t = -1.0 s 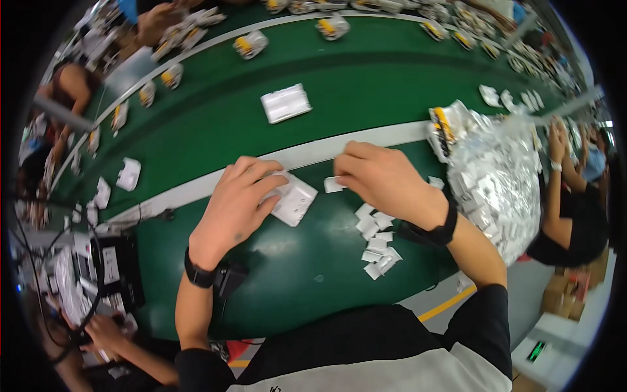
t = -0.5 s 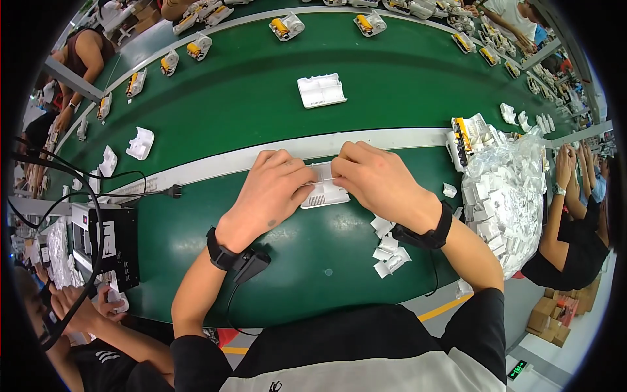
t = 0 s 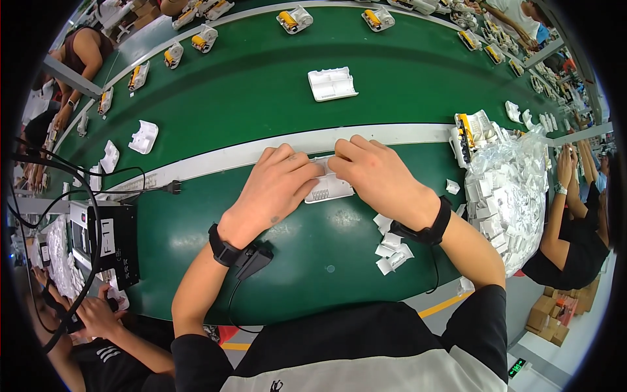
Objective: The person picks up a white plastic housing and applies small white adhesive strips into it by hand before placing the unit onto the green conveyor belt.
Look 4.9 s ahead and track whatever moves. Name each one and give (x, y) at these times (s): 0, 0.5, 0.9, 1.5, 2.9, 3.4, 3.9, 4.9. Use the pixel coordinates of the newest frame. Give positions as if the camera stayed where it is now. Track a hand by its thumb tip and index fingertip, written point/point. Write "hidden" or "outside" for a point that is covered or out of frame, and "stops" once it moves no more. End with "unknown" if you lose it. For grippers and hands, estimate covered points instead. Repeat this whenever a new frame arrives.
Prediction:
white plastic housing: (327, 181) (330, 186) (326, 188) (332, 191) (260, 114) (260, 114) (260, 114) (299, 109)
white plastic housing: (144, 136) (144, 136) (144, 136) (144, 136) (167, 128) (191, 134) (315, 198) (309, 201)
small white strip: hidden hidden hidden (399, 195) (394, 177) (385, 180) (384, 181) (389, 184)
left hand: (312, 183)/(318, 174) (310, 189)/(328, 180) (311, 185)/(327, 179) (320, 181)/(321, 174) (165, 126)/(167, 121) (183, 137)/(185, 128) (302, 193)/(307, 187) (294, 109)/(287, 108)
right hand: (346, 173)/(343, 169) (343, 179)/(344, 178) (342, 179)/(341, 176) (407, 177)/(405, 164) (399, 172)/(402, 166) (391, 175)/(394, 172) (390, 177)/(392, 174) (392, 180)/(396, 178)

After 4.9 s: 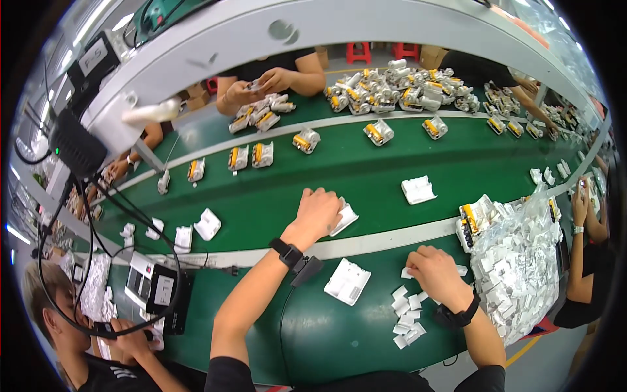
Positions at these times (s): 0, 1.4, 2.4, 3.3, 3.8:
white plastic housing: (341, 217) (368, 209) stops
white plastic housing: (347, 281) (347, 281) (344, 282) (336, 290) (334, 284)
small white strip: (408, 272) (393, 263) (367, 276) hidden hidden
left hand: (337, 216)/(332, 214) (345, 245)/(341, 238) (333, 285)/(338, 276) (328, 285)/(332, 278) (326, 283)/(330, 280)
right hand: (411, 269)/(414, 267) (394, 264)/(395, 256) (373, 274)/(376, 271) (345, 281)/(341, 278) (344, 284)/(340, 280)

